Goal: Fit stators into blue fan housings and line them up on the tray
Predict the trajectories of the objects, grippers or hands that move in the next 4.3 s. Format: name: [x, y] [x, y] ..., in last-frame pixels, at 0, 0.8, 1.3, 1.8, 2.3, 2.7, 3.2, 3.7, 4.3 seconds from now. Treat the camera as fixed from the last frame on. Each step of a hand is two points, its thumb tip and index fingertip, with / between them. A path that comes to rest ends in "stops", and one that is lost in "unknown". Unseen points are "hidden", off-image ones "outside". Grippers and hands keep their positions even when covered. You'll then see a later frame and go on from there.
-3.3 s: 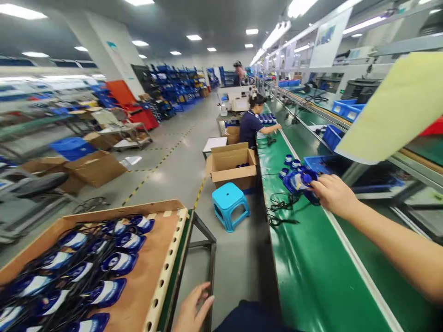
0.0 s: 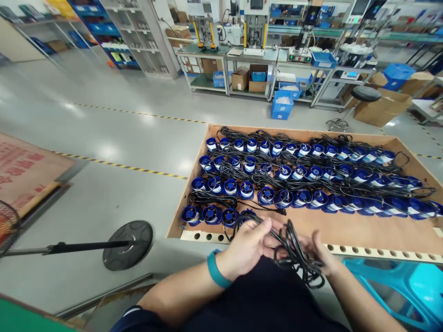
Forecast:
left hand: [272, 220]/[282, 230] [248, 244]/[255, 226] [253, 229]/[248, 213] [255, 228]/[249, 202] [255, 231]/[251, 202] [255, 232]/[257, 199] [243, 222]/[237, 194] [247, 211]/[233, 199] [243, 232]/[237, 194]
right hand: [315, 232]/[280, 240] [296, 218]/[294, 212] [257, 209]/[254, 204] [254, 211]/[255, 207] unknown

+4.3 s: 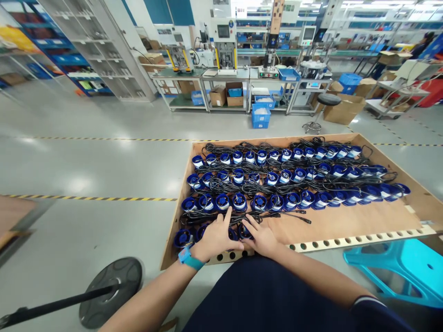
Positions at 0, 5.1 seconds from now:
left hand: [242, 245]/[230, 207] [365, 277]/[336, 251]

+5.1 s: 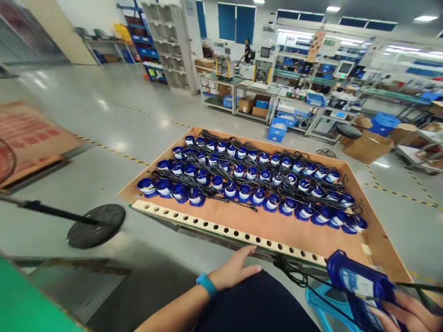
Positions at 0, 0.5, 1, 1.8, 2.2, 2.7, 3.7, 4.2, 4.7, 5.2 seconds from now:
pair of blue fan housings with black cords: hidden [235, 200] [209, 204] [202, 202] [218, 204] [221, 207] [217, 210] stops
left hand: [261, 271]/[257, 247] [265, 248]/[264, 261] [208, 232]/[211, 250] [221, 194]/[222, 204] [213, 218]/[205, 218] [226, 213]/[235, 208] [221, 227]/[226, 207] [209, 181]/[211, 174] [215, 194]/[213, 190] [220, 193]/[210, 188]

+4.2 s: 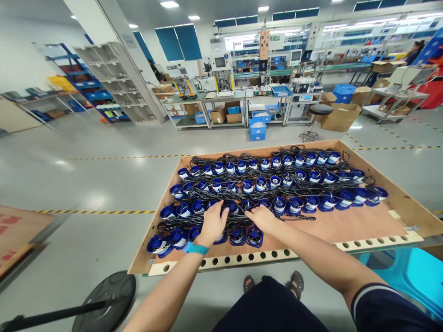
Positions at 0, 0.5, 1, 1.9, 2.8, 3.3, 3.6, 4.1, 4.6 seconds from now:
left hand: [228, 211]/[225, 202] [238, 221]/[233, 218] [242, 218]/[229, 216] [253, 241]/[246, 218] [250, 234]/[246, 217] [256, 237]/[258, 219] [255, 237]/[259, 219] [233, 241]/[224, 220] [234, 239]/[224, 217]
right hand: [253, 217]/[247, 215] [253, 221]/[248, 216] [252, 221]/[247, 218] [272, 229]/[264, 223] [275, 217]/[271, 212] [288, 216]/[289, 217] [286, 211]/[287, 212] [254, 245]/[262, 222] [247, 238]/[254, 222]

